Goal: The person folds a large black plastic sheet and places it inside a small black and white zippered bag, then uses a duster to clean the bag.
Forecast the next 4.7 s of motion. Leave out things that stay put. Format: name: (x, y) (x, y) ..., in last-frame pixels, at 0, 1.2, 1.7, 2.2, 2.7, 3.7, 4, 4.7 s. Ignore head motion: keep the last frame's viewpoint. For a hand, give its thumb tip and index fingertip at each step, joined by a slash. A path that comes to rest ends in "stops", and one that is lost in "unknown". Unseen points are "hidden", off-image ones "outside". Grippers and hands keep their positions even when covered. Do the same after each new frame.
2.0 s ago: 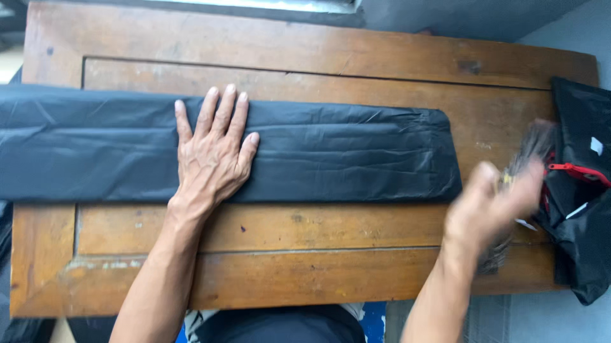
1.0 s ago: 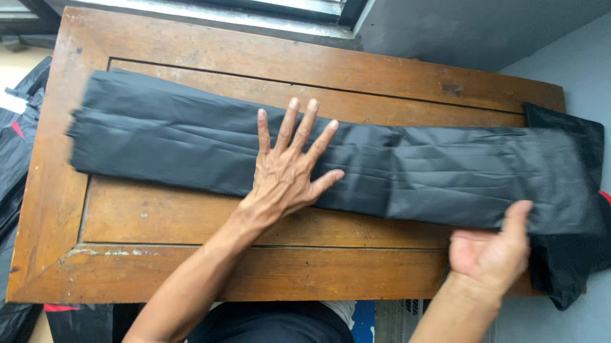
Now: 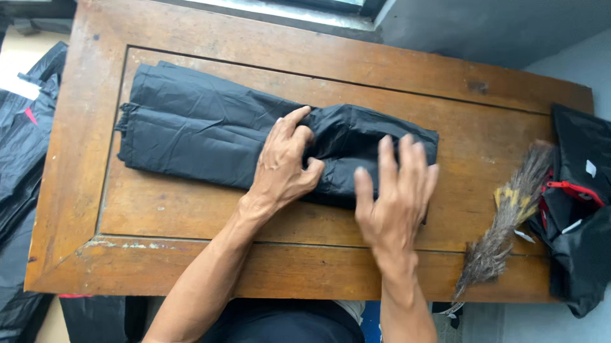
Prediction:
brown and yellow feather duster: (509, 214) (496, 203) (352, 174) (388, 163) (447, 158) (406, 168) (376, 154) (336, 185)
left hand: (313, 160)/(313, 141) (339, 169)/(340, 121) (347, 205)/(323, 114) (345, 214)/(324, 116) (346, 216)/(331, 120) (350, 196)/(343, 128) (346, 191)/(339, 128) (341, 216)/(338, 129)
right hand: (354, 174)/(377, 143) (455, 265)/(486, 241) (374, 244)/(376, 213) (388, 235)/(392, 203) (438, 227)/(445, 203) (383, 248)/(397, 225) (361, 224)/(375, 197) (371, 243)/(369, 211)

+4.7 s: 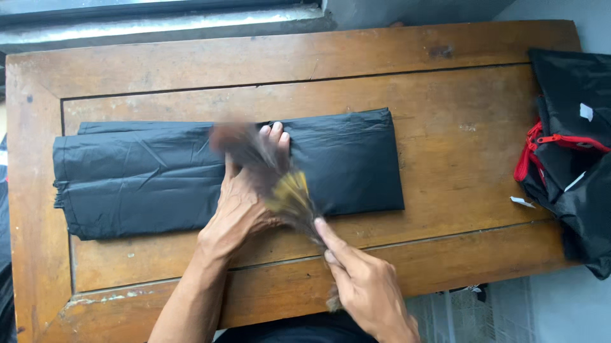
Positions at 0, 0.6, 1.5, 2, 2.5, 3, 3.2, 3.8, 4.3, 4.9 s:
black plastic sheet: (227, 174) (227, 174) (227, 174) (227, 174) (219, 169) (328, 160) (327, 158) (328, 160) (327, 160) (335, 161)
brown and yellow feather duster: (291, 198) (315, 174) (430, 150) (412, 161) (412, 161) (412, 161) (412, 161) (427, 158) (373, 167) (308, 186)
left hand: (311, 226)/(285, 137) (315, 219)/(289, 138) (317, 216)/(283, 131) (211, 266)/(135, 248) (178, 183)/(141, 178) (330, 214)/(369, 169) (334, 202)/(371, 170) (363, 210)/(382, 192) (341, 214)/(356, 206) (301, 185)/(289, 127)
right hand: (342, 251)/(335, 217) (354, 235)/(352, 203) (412, 203)/(427, 178) (267, 181)/(276, 149) (267, 180)/(276, 151) (489, 161)/(451, 121) (402, 151)/(424, 124) (415, 211)/(443, 178) (382, 221)/(379, 187) (323, 239)/(323, 198)

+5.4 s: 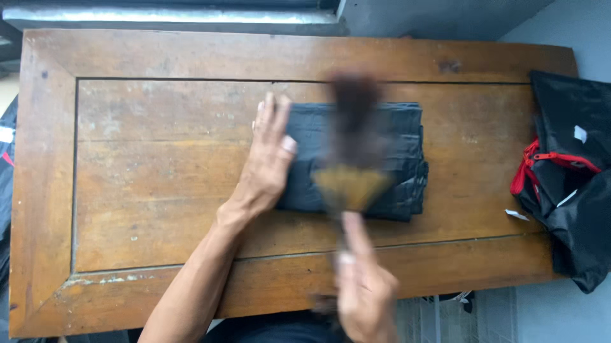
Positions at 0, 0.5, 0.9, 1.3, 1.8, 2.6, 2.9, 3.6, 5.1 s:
black plastic sheet: (346, 158) (346, 156) (347, 156) (348, 162) (314, 143) (300, 157) (299, 157) (297, 158) (301, 148)
brown and yellow feather duster: (350, 191) (422, 183) (442, 172) (449, 117) (536, 124) (397, 136) (390, 175) (430, 186) (428, 170)
left hand: (288, 142)/(283, 102) (295, 137)/(274, 95) (314, 144)/(287, 100) (293, 139)/(263, 100) (264, 169)/(291, 173) (288, 225)/(293, 164) (306, 186)/(306, 149) (319, 156)/(317, 110) (309, 176)/(296, 105)
right hand: (352, 255)/(357, 219) (400, 231)/(418, 200) (426, 216)/(435, 198) (402, 174)/(428, 152) (420, 184)/(448, 190) (370, 188)/(382, 186) (368, 235)/(390, 203) (417, 214)/(428, 192) (285, 147)/(329, 102)

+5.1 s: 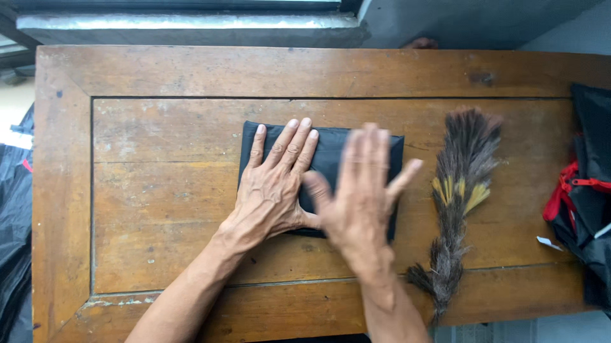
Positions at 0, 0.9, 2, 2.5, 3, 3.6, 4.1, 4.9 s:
black plastic sheet: (320, 181) (322, 174) (322, 177) (321, 181) (321, 185) (320, 183) (324, 190) (330, 193)
brown and yellow feather duster: (456, 205) (456, 205) (456, 205) (455, 204) (282, 211) (399, 193) (340, 227) (295, 248)
left hand: (327, 205)/(315, 132) (329, 231)/(311, 131) (320, 230)/(303, 134) (282, 180)/(261, 113) (197, 129)/(223, 108) (249, 148)/(240, 109) (261, 159)/(254, 115) (268, 171)/(265, 121)
right hand: (303, 180)/(351, 130) (343, 180)/(380, 138) (317, 188)/(350, 145) (419, 242)/(463, 215) (297, 258)/(306, 219) (374, 248)/(388, 213) (347, 279)/(354, 243) (328, 295)/(323, 258)

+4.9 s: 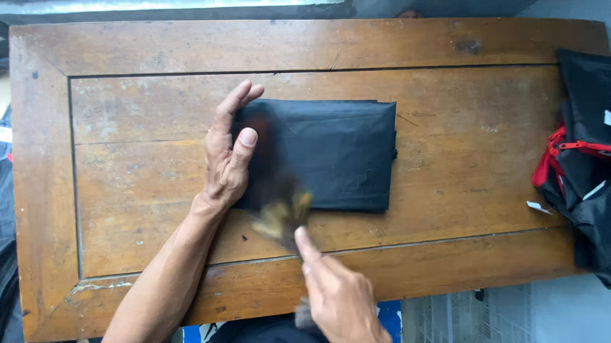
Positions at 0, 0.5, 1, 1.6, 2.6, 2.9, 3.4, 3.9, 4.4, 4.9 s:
black plastic sheet: (313, 155) (314, 155) (311, 155) (311, 155) (286, 182) (268, 227) (287, 183) (302, 233) (304, 238) (307, 219)
brown and yellow feather duster: (284, 219) (403, 165) (394, 152) stops
black pouch with red zipper: (596, 219) (596, 219) outside (585, 189) (496, 194) stops
left hand: (248, 134)/(244, 85) (308, 181)/(294, 114) (303, 199)/(308, 155) (315, 218)/(335, 182) (301, 193)/(284, 96) (300, 204)/(284, 149) (266, 185)/(234, 130) (246, 305)/(284, 267) (262, 300)/(280, 269) (282, 227)/(269, 210)
right hand: (319, 264)/(312, 227) (394, 212)/(400, 181) outside (526, 216)/(542, 203) (328, 192)/(371, 148) (311, 228)/(337, 163) (321, 247)/(364, 149) (343, 289)/(325, 254) (314, 326)/(324, 267) (303, 279)/(356, 244)

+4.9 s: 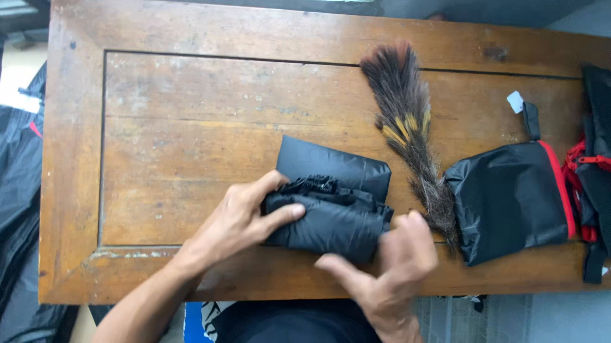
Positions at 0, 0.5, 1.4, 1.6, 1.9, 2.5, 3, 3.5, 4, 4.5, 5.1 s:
black plastic sheet: (327, 205) (347, 185) hidden hidden hidden (358, 281) (358, 263) (346, 254) (346, 235) (347, 226) (357, 233)
black pouch with red zipper: (509, 202) (509, 202) (509, 202) (509, 202) (529, 207) (297, 146) (275, 122) (310, 130) (324, 124) (357, 124) (348, 130)
left hand: (301, 211)/(288, 194) (255, 170)/(257, 124) (502, 254)/(516, 235) (493, 250)/(538, 244) (508, 250)/(520, 250) (213, 145)/(247, 155) (315, 189)/(299, 150) (295, 171)/(296, 168) (289, 186)/(301, 157) (303, 211)/(303, 199) (311, 244)/(324, 230)
right hand: (315, 264)/(372, 235) (357, 222)/(395, 183) unknown

